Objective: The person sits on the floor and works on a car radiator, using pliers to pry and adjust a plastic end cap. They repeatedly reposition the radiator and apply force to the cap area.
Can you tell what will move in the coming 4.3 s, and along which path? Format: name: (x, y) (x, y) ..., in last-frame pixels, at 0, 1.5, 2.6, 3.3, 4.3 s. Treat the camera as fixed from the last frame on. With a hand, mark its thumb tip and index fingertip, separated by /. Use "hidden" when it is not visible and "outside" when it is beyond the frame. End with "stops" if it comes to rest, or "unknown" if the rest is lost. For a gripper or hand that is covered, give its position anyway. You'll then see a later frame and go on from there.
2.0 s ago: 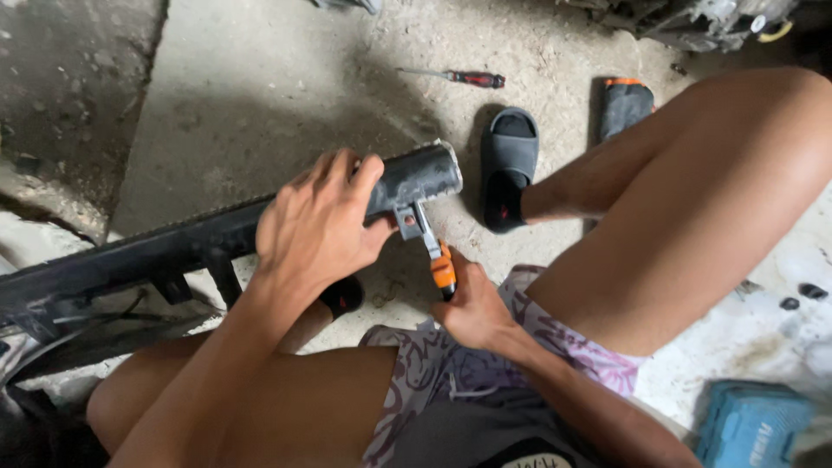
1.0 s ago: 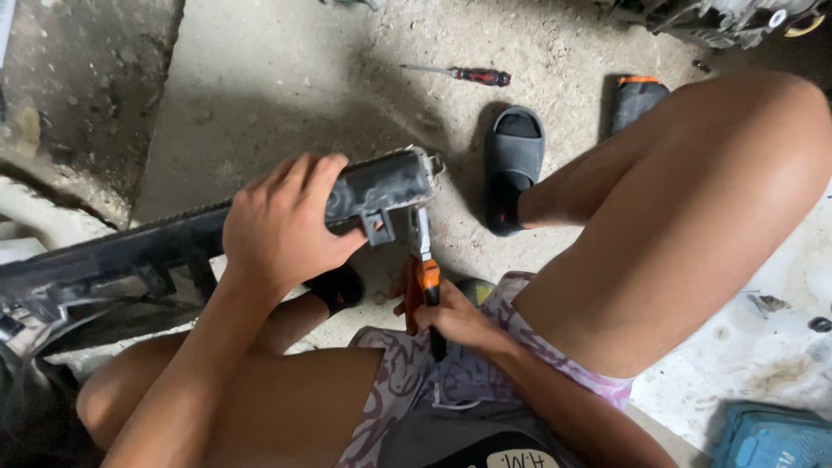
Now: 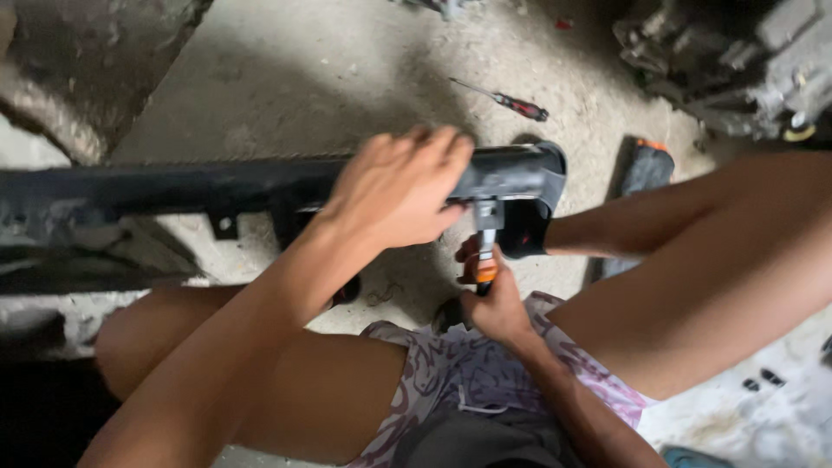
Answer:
black car radiator: (254, 190) (269, 189) (254, 178) (261, 181) (230, 187)
left hand: (453, 211)/(451, 141) (454, 214)/(451, 147) (457, 202)/(451, 122) (434, 198)/(411, 129) (455, 162)/(404, 174)
right hand: (463, 291)/(462, 253) (456, 264)/(457, 236) (470, 323)/(462, 289) (470, 313)/(463, 287) (462, 284)/(467, 256)

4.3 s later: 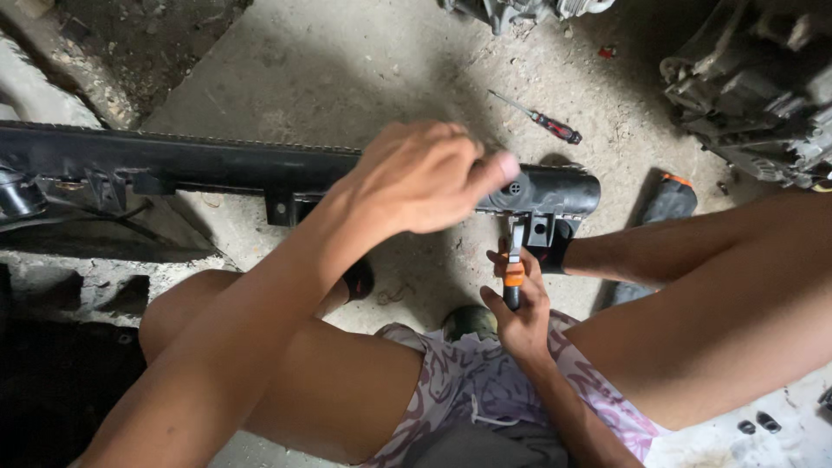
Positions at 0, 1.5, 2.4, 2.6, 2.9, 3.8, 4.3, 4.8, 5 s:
black car radiator: (279, 172) (290, 177) (290, 178) (290, 176) (289, 175) (293, 174) stops
orange-handled pliers: (514, 266) (505, 266) (505, 268) (502, 271) (507, 276) (513, 267) (507, 281) (512, 291) (505, 283)
left hand: (506, 174)/(448, 180) (511, 180)/(431, 187) (515, 182)/(434, 189) (514, 183)/(434, 191) (513, 180)/(434, 191) (511, 180)/(432, 193) (516, 182)/(439, 184) (521, 183)/(443, 184) (512, 181)/(437, 193)
right hand: (484, 295)/(493, 268) (471, 278)/(494, 243) (477, 282)/(487, 244) (471, 286)/(479, 254) (472, 299)/(475, 278) (488, 296)/(489, 253) (475, 310)/(484, 282) (481, 332)/(482, 298) (478, 322)/(478, 286)

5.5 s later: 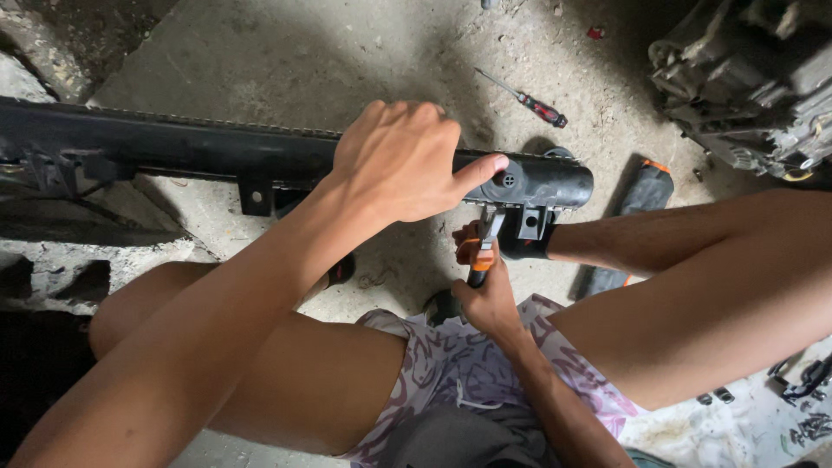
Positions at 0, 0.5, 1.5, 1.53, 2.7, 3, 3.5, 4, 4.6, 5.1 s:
black car radiator: (266, 153) (269, 150) (269, 152) (269, 153) (271, 158) (271, 156) (271, 151) (270, 154) (270, 153) (268, 120)
orange-handled pliers: (484, 255) (481, 258) (485, 247) (485, 247) (477, 244) (481, 257) (486, 277) (481, 257) (473, 260) (488, 232)
left hand: (497, 166)/(420, 171) (493, 164)/(419, 167) (431, 175)/(446, 132) (430, 173)/(445, 131) (436, 167)/(439, 151) (438, 168)/(445, 146) (434, 171)/(451, 129) (429, 182)/(440, 149) (422, 177)/(441, 133) (425, 159)/(452, 96)
right hand: (459, 286)/(462, 243) (454, 295)/(461, 259) (464, 273)/(468, 227) (464, 272)/(467, 227) (447, 256)/(457, 214) (446, 268)/(455, 240) (452, 329)/(460, 273) (451, 282)/(457, 243) (462, 301)/(448, 274) (460, 258)/(461, 213)

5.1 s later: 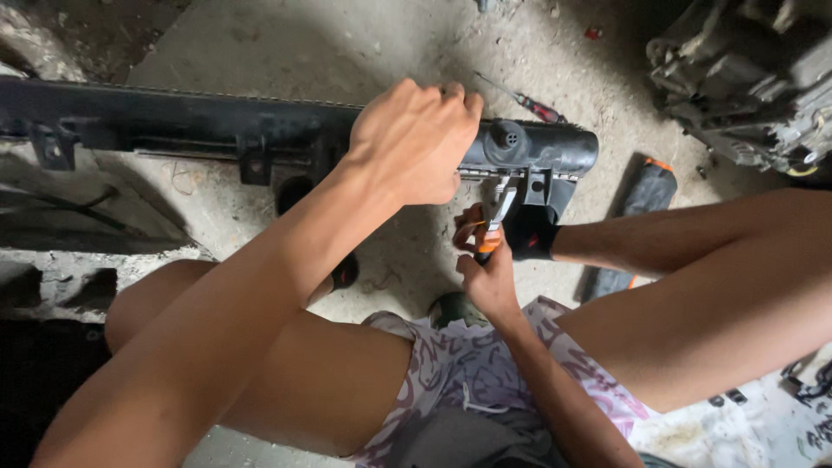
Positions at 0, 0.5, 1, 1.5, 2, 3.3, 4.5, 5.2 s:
black car radiator: (270, 127) (263, 99) (264, 96) (264, 112) (267, 143) (279, 149) (239, 140) (240, 149)
orange-handled pliers: (490, 234) (491, 199) (490, 200) (488, 215) (491, 257) (487, 302) (466, 249) (458, 240)
left hand: (425, 162)/(451, 99) (424, 125)/(450, 66) (427, 124)/(450, 64) (428, 143)/(453, 75) (436, 170)/(449, 119) (497, 345)/(451, 271) (476, 273)/(461, 240) (471, 257)/(452, 228)
right hand: (464, 260)/(463, 215) (467, 227)/(469, 188) (469, 225)/(475, 183) (456, 237)/(471, 213) (466, 288)/(474, 264) (468, 333)/(471, 291) (506, 161)/(501, 130) (496, 165)/(495, 144)

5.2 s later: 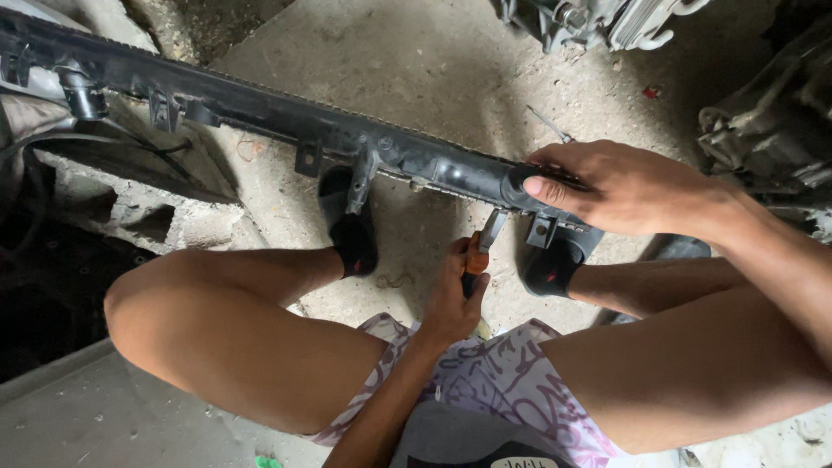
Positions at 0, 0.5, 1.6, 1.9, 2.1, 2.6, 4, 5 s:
orange-handled pliers: (477, 256) (476, 253) (478, 254) (478, 258) (478, 262) (472, 272) (461, 283) (470, 285)
left hand: (486, 275)/(474, 244) (486, 271)/(474, 232) (473, 277)/(481, 230) (471, 281)/(483, 240) (471, 285)/(481, 253) (466, 300)/(474, 269) (454, 315)/(464, 281) (464, 316)/(474, 281)
right hand: (524, 189)/(531, 173) (524, 190)/(528, 176) (530, 190)/(534, 181) (533, 194)/(540, 190) (532, 193)/(538, 188) (526, 198)/(545, 195) (599, 181)/(586, 165) (570, 244)/(561, 184)

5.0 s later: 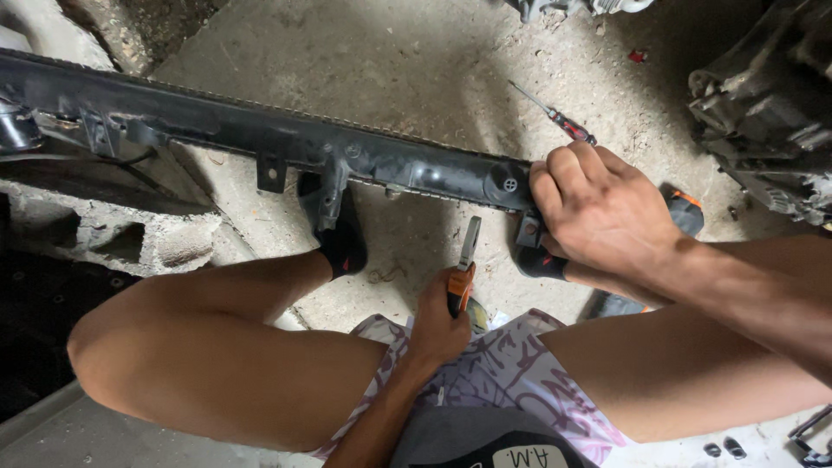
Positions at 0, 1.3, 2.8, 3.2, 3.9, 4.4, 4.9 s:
black car radiator: (279, 137) (276, 128) (276, 128) (287, 113) (285, 50) (272, 46) (262, 41)
orange-handled pliers: (460, 276) (471, 279) (548, 277) (532, 288) (502, 152) (507, 178) (497, 163)
left hand: (456, 308)/(464, 271) (467, 309)/(477, 271) (439, 261)/(432, 202) (449, 183)/(461, 110) (470, 93)/(478, 19) (469, 88)/(472, 23) (463, 78)/(468, 17)
right hand: (559, 229)/(546, 168) (625, 232)/(630, 186) (601, 351)/(594, 269) (554, 320)/(555, 264) (474, 158)/(485, 144) (474, 164)/(479, 154) (475, 155)/(478, 134)

